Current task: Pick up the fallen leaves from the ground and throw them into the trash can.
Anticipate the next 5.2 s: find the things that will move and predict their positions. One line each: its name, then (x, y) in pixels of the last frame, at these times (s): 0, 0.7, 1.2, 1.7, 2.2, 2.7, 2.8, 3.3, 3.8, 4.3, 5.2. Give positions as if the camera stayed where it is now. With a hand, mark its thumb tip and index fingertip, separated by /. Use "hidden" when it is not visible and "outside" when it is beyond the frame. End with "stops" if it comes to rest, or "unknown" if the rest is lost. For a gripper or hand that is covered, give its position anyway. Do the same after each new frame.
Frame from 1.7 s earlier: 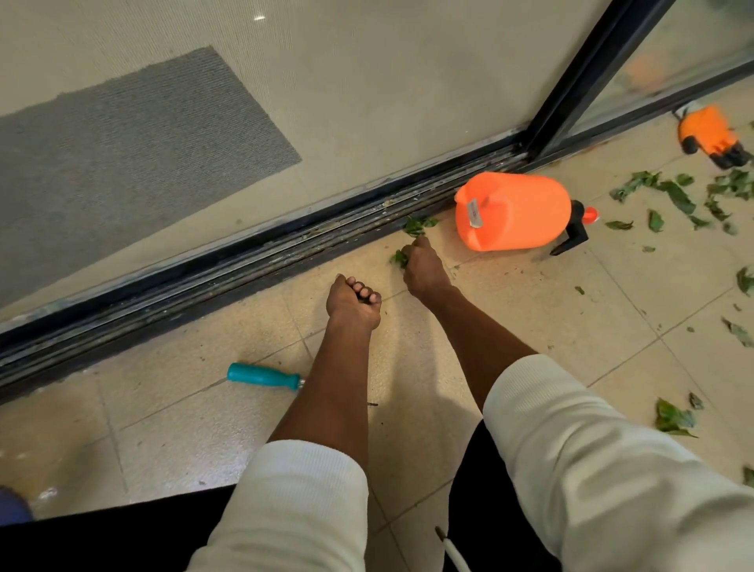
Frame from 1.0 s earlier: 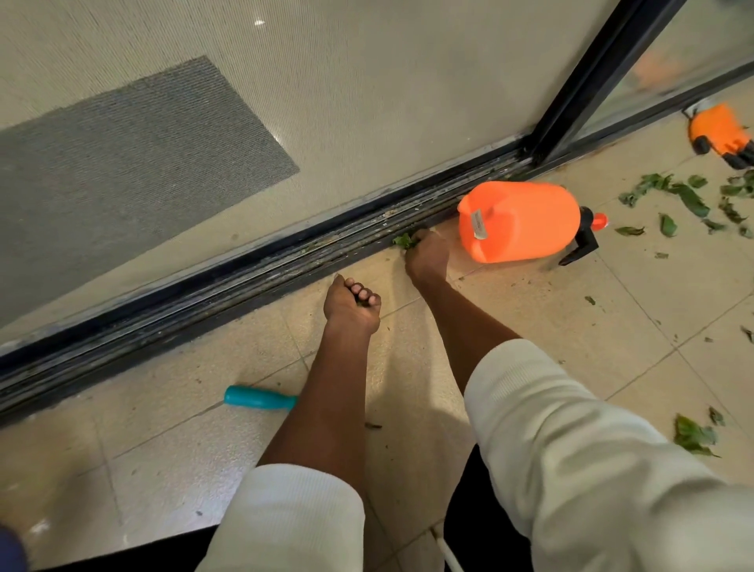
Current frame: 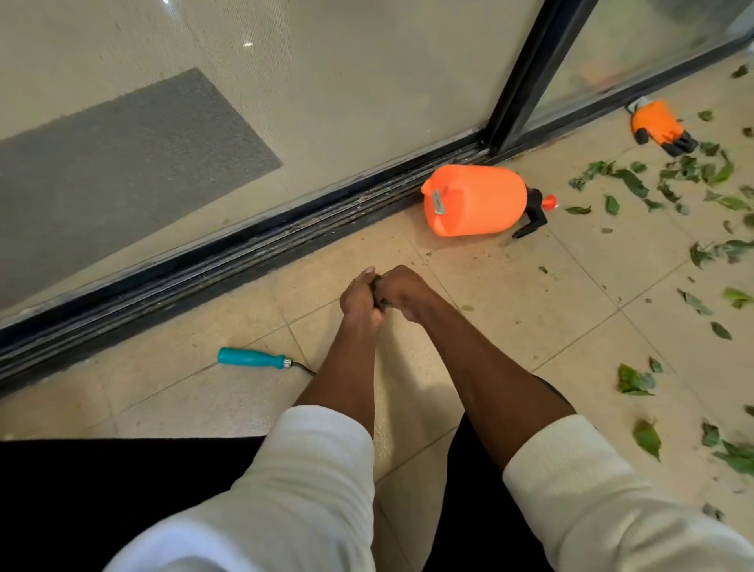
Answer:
bunch of green leaves: (377, 290) (372, 294) (318, 299) (294, 298) (405, 292) (566, 360) (592, 387) (634, 418) (635, 440) outside outside
crumpled green leaf: (353, 253) (333, 267) (333, 267) (323, 295) (419, 279) hidden hidden hidden hidden hidden hidden
left hand: (378, 275)/(378, 272) (370, 273)/(378, 276) (316, 286)/(319, 281) (279, 277)/(295, 287) (394, 267)/(410, 277) (580, 344)/(584, 354) (599, 375)/(607, 379) (640, 423)/(653, 432) (646, 428)/(654, 450) outside outside
right hand: (378, 295)/(376, 295) (383, 292)/(378, 294) (367, 267)/(354, 259) (335, 298)/(325, 288) (432, 289)/(429, 281) (577, 348)/(587, 363) (603, 374)/(616, 392) (624, 497)/(621, 474) (550, 474)/(544, 465) outside outside

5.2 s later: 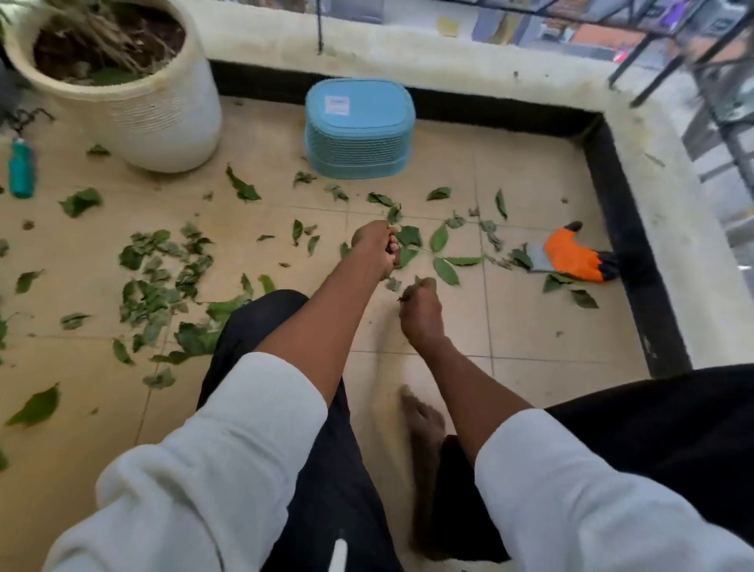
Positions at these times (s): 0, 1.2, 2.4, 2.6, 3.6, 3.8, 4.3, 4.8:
bunch of green leaves: (390, 242) (378, 212) (343, 211) (341, 209) (319, 203) (315, 204) (294, 206) (304, 206)
handful of broad green leaves: (409, 291) (430, 262) (385, 276) (385, 294) (356, 293) (351, 298) (342, 266) (353, 279)
left hand: (384, 234)/(395, 234) (372, 200)/(380, 200) (343, 198)/(342, 196) (337, 192)/(340, 193) (315, 187)/(319, 189) (305, 183)/(314, 187) (280, 187)/(292, 190) (293, 186)/(302, 189)
right hand: (414, 302)/(415, 295) (441, 277)/(436, 261) (393, 283)/(392, 256) (400, 295)/(395, 299) (366, 299)/(357, 282) (363, 291)/(350, 275) (349, 266)/(348, 266) (365, 280)/(352, 265)

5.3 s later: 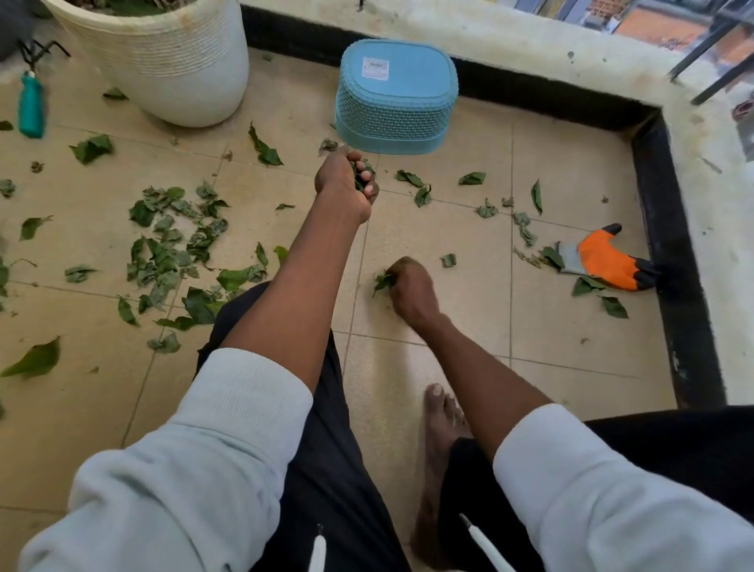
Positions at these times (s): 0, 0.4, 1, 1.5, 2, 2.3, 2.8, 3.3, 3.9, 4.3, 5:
bunch of green leaves: (359, 176) (400, 183) (424, 193) (489, 234) (563, 274) (558, 274) (559, 261) (546, 241) (524, 205) (517, 200) (511, 179)
handful of broad green leaves: (384, 282) (382, 329) (438, 276) (550, 213) (575, 265) hidden hidden hidden hidden hidden hidden
handful of small green leaves: hidden hidden hidden hidden hidden hidden (595, 295) (568, 297) (513, 272) (524, 232) (537, 210)
left hand: (354, 157)/(357, 159) (394, 162)/(403, 165) (415, 171)/(425, 176) (488, 216)/(495, 218) (592, 255)/(595, 263) (565, 268)/(574, 263) (569, 252)/(575, 250) (559, 233)/(559, 229) (538, 197)/(535, 192) (532, 189)/(524, 184) (524, 168)/(519, 164)
right hand: (395, 281)/(388, 279) (395, 331)/(388, 323) (451, 274)/(444, 275) (528, 214)/(543, 211) (568, 278)/(572, 272) (572, 278)/(580, 277) (571, 296)/(576, 289) (584, 297)/(588, 297) (525, 273)/(517, 272) (534, 239)/(540, 203) (547, 217)/(547, 206)

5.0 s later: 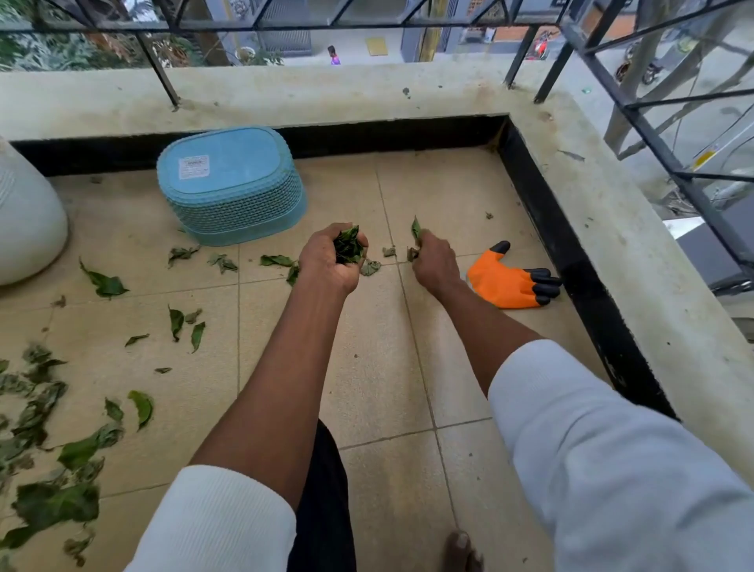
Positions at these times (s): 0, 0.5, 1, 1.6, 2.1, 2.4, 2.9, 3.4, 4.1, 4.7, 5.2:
bunch of green leaves: (348, 246) (331, 246) (312, 242) (267, 239) (196, 244) (180, 249) (144, 249) outside outside outside outside
handful of small green leaves: (413, 251) (412, 245) (352, 280) (345, 279) (328, 252) (282, 269) (280, 284) (181, 333) (185, 362) (122, 427) (145, 398)
left hand: (357, 231)/(348, 230) (339, 229)/(330, 229) (320, 226)/(311, 225) (273, 218)/(262, 218) (200, 222)/(191, 222) (184, 225)/(176, 227) (148, 227)/(141, 227) outside outside outside outside
right hand: (424, 256)/(423, 244) (420, 251)/(419, 251) (364, 283)/(360, 281) (355, 277)/(354, 278) (339, 253)/(339, 256) (295, 270)/(283, 228) (292, 288)/(293, 288) (201, 334)/(200, 334) (189, 360)/(182, 354) (138, 419)/(147, 422) (151, 389)/(155, 387)

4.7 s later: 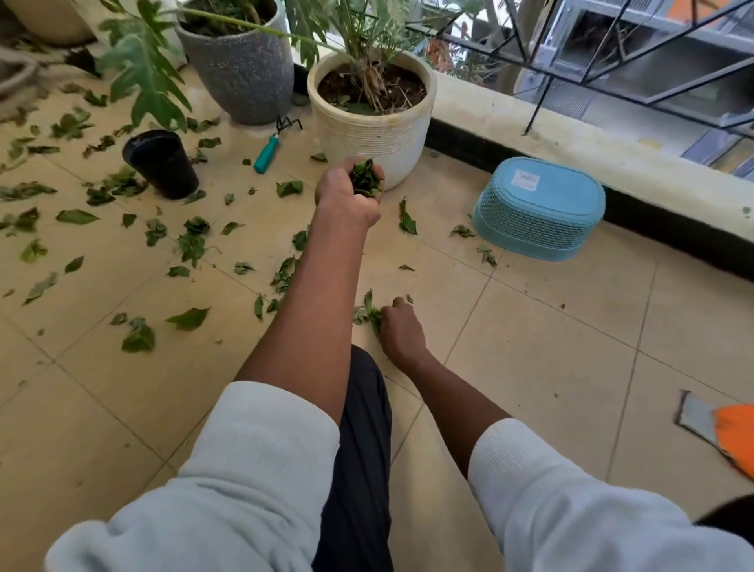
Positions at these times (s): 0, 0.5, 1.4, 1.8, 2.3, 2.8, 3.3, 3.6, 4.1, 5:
bunch of green leaves: (364, 178) (354, 178) (340, 179) (333, 171) (289, 236) (285, 366) (298, 374) (281, 374) (279, 374) (273, 384)
handful of small green leaves: (377, 316) (396, 309) (367, 306) (374, 316) (342, 319) (355, 325) (313, 356) hidden hidden hidden
left hand: (371, 162)/(366, 163) (362, 163)/(355, 164) (346, 163)/(342, 165) (337, 154)/(336, 154) (292, 227)/(291, 226) (286, 346)/(283, 346) (282, 360)/(290, 343) (274, 365)/(281, 345) (286, 351)/(286, 341) (267, 386)/(262, 367)
right hand: (390, 318)/(389, 325) (406, 306)/(403, 306) (379, 306)/(374, 308) (385, 314)/(381, 316) (353, 325)/(346, 313) (369, 331)/(361, 338) (293, 375)/(290, 361) (296, 363)/(286, 369) (293, 358)/(289, 362) (273, 368)/(267, 366)

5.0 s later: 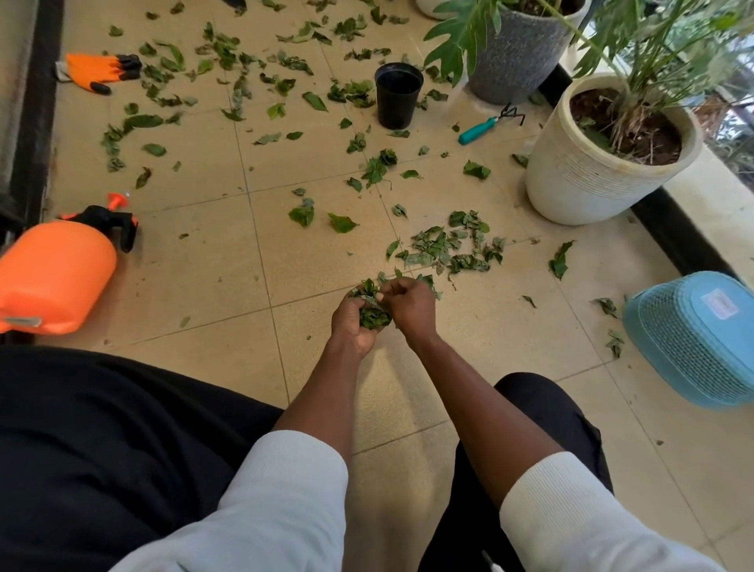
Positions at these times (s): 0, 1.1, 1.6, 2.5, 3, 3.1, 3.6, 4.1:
bunch of green leaves: (371, 310) (364, 307) (365, 305) (343, 299) (347, 304) (346, 303) (367, 307) (374, 313)
small clump of green leaves: hidden (420, 288) (408, 296) (375, 292) (374, 298) (373, 299) (422, 288) (405, 315)
left hand: (367, 309)/(372, 293) (374, 301)/(367, 294) (374, 298)/(368, 292) (351, 290)/(344, 283) (354, 293)/(346, 286) (353, 294)/(344, 285) (374, 296)/(366, 288) (380, 305)/(375, 297)
right hand: (381, 300)/(380, 295) (395, 325)/(407, 308) (419, 306)/(413, 286) (377, 302)/(371, 290) (384, 301)/(376, 269) (381, 303)/(375, 295) (431, 296)/(419, 294) (404, 328)/(399, 329)

